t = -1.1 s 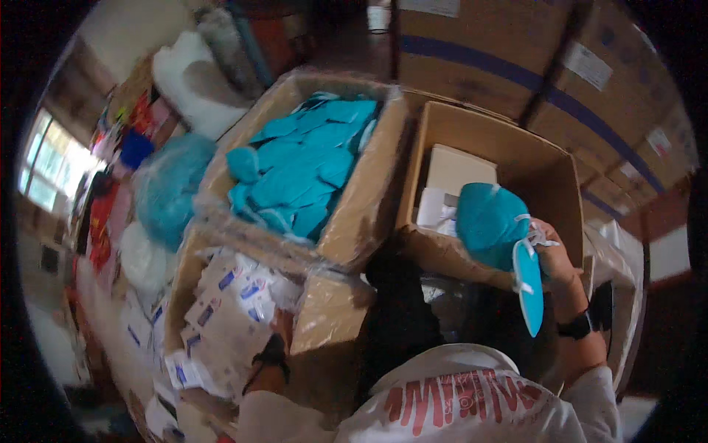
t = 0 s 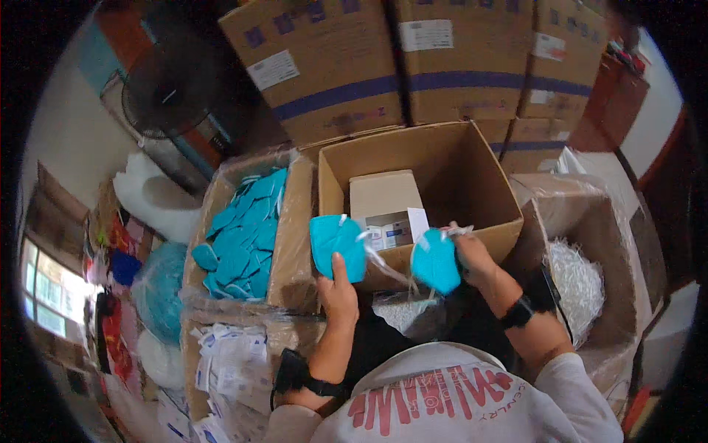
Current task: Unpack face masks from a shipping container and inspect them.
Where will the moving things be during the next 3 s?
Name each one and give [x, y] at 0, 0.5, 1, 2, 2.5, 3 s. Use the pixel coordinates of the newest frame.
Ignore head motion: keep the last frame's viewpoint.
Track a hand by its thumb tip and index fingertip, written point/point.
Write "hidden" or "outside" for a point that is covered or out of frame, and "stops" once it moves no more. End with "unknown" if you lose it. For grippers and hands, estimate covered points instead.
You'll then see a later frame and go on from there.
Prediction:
teal face mask: [337, 248] [389, 266] [369, 270] [382, 284] [374, 281] [356, 278]
teal face mask: [436, 261] [405, 279] [386, 284] hidden hidden hidden
left hand: [339, 257]/[341, 252] [400, 285]/[398, 270] [375, 282]/[378, 277] [368, 274]/[370, 255] [370, 251]/[367, 249] [346, 242]/[344, 244]
right hand: [450, 226]/[438, 236] [418, 240]/[408, 240] [390, 266]/[388, 253] [385, 265]/[385, 254] [380, 257]/[377, 254] [375, 278]/[376, 265]

